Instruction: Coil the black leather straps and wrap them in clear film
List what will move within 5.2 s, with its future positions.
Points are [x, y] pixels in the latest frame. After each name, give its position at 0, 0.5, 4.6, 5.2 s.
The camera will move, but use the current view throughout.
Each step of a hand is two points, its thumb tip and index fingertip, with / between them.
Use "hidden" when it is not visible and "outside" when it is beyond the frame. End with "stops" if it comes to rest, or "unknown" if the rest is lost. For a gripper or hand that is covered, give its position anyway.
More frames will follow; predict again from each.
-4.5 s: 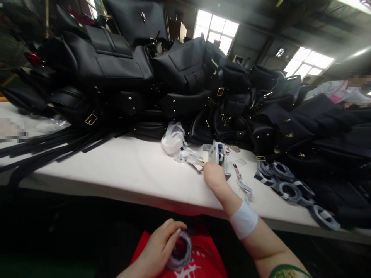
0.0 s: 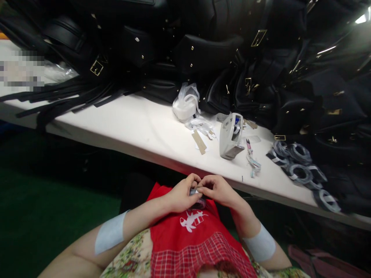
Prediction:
left hand: [201, 194]/[201, 186] [201, 195]/[198, 197] unknown
right hand: [198, 190]/[197, 191] [197, 186]/[195, 188] [233, 152]/[232, 155] [230, 162]/[227, 161]

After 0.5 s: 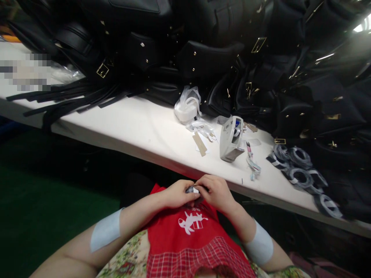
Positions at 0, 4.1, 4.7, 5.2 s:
coiled strap wrapped in film: [193, 195] hidden hidden [202, 184]
right hand: [197, 187]/[195, 189] [233, 154]/[232, 157] [230, 164]/[227, 163] [208, 179]/[205, 183]

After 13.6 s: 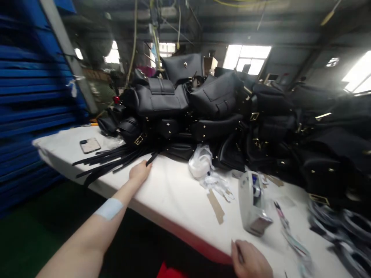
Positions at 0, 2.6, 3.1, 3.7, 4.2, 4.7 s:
long black leather strap: [151, 159] hidden hidden [180, 176] stops
strip of clear film: hidden hidden hidden [235, 266] [217, 272] [208, 255]

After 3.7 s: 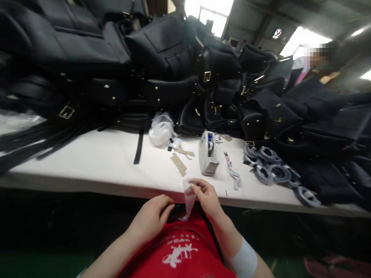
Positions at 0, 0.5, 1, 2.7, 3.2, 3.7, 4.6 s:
long black leather strap: [139, 147] [139, 147] [139, 147] hidden hidden [216, 170] [201, 174]
strip of clear film: [188, 198] [176, 206] [168, 199] hidden hidden [172, 199] [173, 207]
left hand: [171, 207]/[176, 208] [173, 194]/[172, 200] [170, 196]/[170, 197] unknown
right hand: [191, 185]/[188, 183] [174, 205]/[173, 206] [168, 205]/[167, 209] unknown

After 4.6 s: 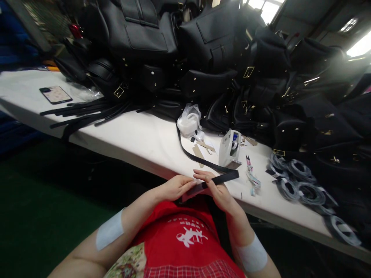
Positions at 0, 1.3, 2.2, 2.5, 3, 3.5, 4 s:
long black leather strap: [219, 169] [228, 151] [196, 171] [234, 162] [221, 164] [220, 164] [217, 171]
strip of clear film: [192, 190] [185, 191] [186, 192] [186, 192] [185, 191] [182, 193] [185, 185]
left hand: [198, 183]/[194, 196] [184, 191]/[188, 197] [184, 196]/[185, 199] [185, 189]/[186, 200] [183, 185]/[184, 196] [182, 188]/[182, 200] [181, 180]/[182, 193]
right hand: [207, 178]/[194, 176] [218, 177]/[200, 163] unknown

